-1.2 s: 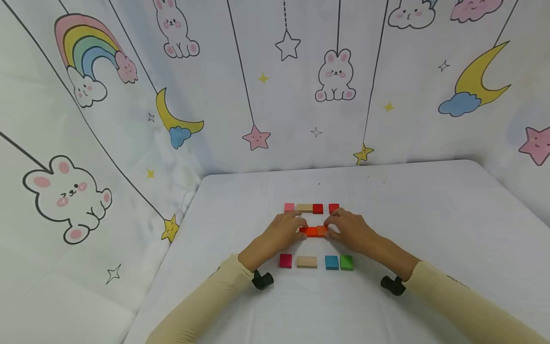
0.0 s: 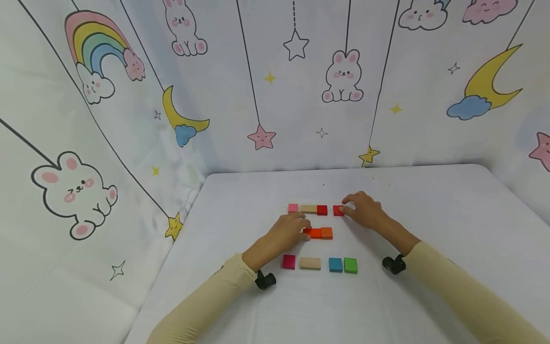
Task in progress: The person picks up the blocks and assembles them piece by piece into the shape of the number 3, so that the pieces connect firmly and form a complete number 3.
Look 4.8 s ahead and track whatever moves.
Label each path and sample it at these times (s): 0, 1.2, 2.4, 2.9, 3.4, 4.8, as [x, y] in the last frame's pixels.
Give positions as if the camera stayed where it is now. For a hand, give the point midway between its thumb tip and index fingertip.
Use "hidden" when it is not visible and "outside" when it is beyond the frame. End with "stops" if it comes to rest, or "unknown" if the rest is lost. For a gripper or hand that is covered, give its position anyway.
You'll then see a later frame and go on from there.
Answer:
light red square block: [339, 210] [339, 218] [331, 223] stops
right hand: [345, 208] [344, 216] [337, 224] [335, 223] [334, 224] [327, 210]

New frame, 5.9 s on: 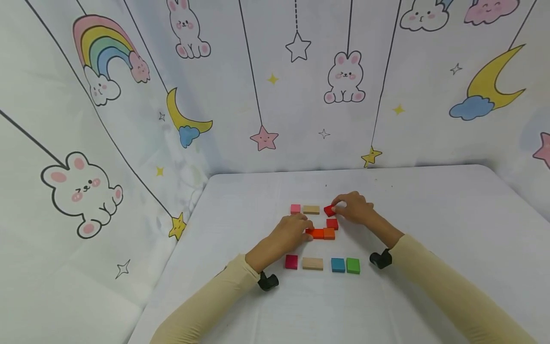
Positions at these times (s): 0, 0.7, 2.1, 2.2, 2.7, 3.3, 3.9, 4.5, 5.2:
right hand: [336, 209] [336, 211] [335, 208] [333, 207] [318, 207] stops

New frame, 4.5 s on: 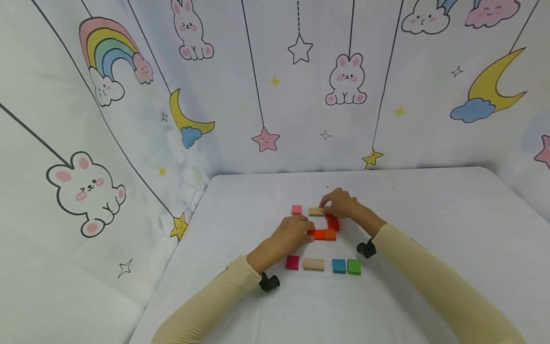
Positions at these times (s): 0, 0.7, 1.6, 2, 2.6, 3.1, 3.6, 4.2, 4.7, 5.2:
right hand: [324, 212] [322, 209] [303, 209] [301, 210] [305, 211] [307, 213] [307, 213] [308, 213] [307, 213] [311, 208]

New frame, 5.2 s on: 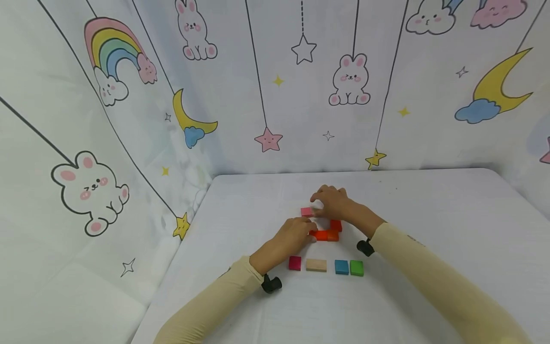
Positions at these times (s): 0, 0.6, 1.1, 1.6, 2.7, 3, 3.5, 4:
green square block: [357, 268] [357, 268] [357, 268] [357, 268] [340, 248] stops
right hand: [314, 209] [341, 230] [361, 272] [364, 274] [346, 253] stops

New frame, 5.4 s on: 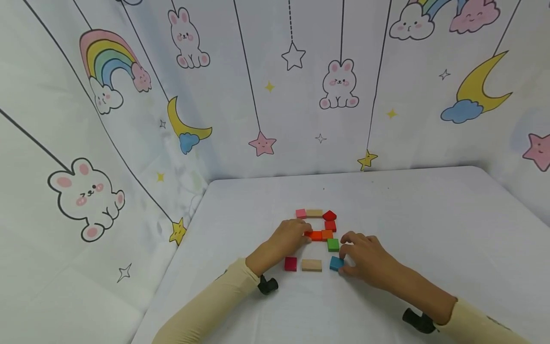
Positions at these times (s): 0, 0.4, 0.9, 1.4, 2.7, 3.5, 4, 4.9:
right hand: [342, 270] [342, 269] [338, 264] [340, 266] [339, 261] [319, 269] [323, 269] [327, 268]

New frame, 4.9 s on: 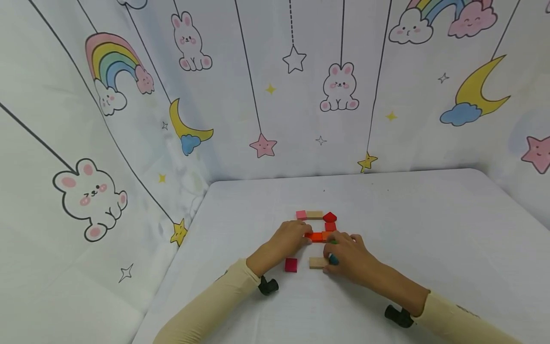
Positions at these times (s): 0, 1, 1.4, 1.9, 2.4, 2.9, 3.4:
magenta square block: [290, 265] [290, 265] [290, 265] [290, 264] [295, 263] [299, 262] [301, 261]
right hand: [327, 269] [303, 265] [298, 266] [297, 268] [302, 270] [307, 269] [308, 268]

